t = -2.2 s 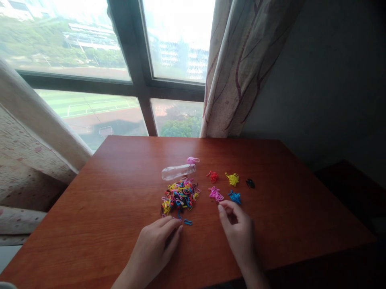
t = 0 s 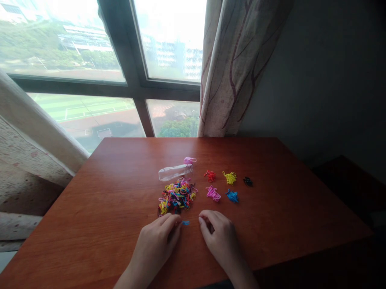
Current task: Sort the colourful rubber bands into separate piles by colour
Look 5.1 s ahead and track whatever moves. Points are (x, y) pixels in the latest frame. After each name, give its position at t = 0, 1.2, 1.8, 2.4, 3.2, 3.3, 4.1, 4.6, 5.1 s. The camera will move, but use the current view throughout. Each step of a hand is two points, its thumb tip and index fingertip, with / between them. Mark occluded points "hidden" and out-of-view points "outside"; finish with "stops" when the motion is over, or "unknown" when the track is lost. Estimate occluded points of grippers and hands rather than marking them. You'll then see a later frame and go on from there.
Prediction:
pink rubber band: hidden hidden (173, 221) (176, 221) (178, 224) (181, 222) (209, 190) hidden hidden
left hand: (177, 224)/(180, 225) (211, 197)/(213, 200) (164, 225)/(168, 222) (170, 223)/(172, 221) (172, 225)/(174, 228) (174, 223)/(176, 226) (203, 195)/(203, 197) (164, 220)/(169, 218) (155, 223)/(158, 220)

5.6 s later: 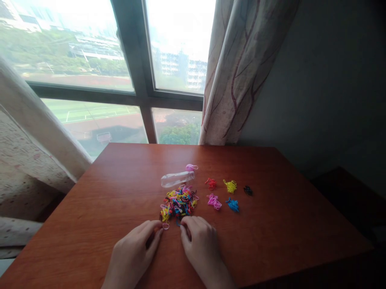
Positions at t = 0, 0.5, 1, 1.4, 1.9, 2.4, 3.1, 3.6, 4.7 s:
light pink rubber band: (166, 226) (178, 224) (179, 224) (180, 224) (180, 224) (180, 226) hidden hidden hidden
blue rubber band: (179, 224) (183, 227) (238, 208) (237, 208) hidden hidden hidden hidden hidden
left hand: (160, 230)/(163, 229) (172, 227)/(175, 228) (174, 228)/(177, 229) (174, 228)/(177, 229) (174, 229)/(177, 230) (173, 229)/(176, 231) (169, 225)/(170, 208) (173, 230)/(177, 227) (172, 230)/(177, 226)
right hand: (186, 228)/(182, 231) (191, 230)/(187, 234) (242, 212)/(241, 212) (242, 212)/(240, 212) (219, 220)/(215, 222) (187, 220)/(184, 210) (195, 227)/(188, 225) (195, 226)/(189, 223) (194, 229)/(192, 235)

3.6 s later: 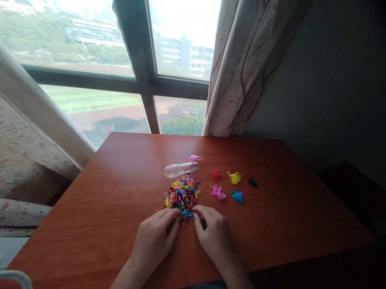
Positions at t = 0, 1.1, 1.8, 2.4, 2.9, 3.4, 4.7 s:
red rubber band: hidden (192, 215) (219, 177) hidden hidden hidden hidden
blue rubber band: (189, 214) (189, 214) (189, 214) (189, 214) (188, 213) (192, 217) (198, 216)
right hand: (199, 215)/(192, 212) (197, 218)/(195, 223) (223, 179)/(221, 182) (213, 197)/(211, 199) (195, 218)/(191, 220) (198, 218)/(195, 223) (205, 216)/(203, 220)

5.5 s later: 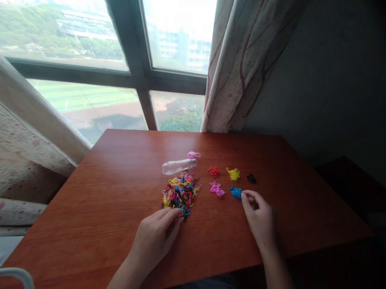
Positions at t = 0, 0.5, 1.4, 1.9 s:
right hand: (243, 195)/(242, 196) (210, 210)/(205, 211) (203, 213)/(199, 215) (203, 213)/(199, 216)

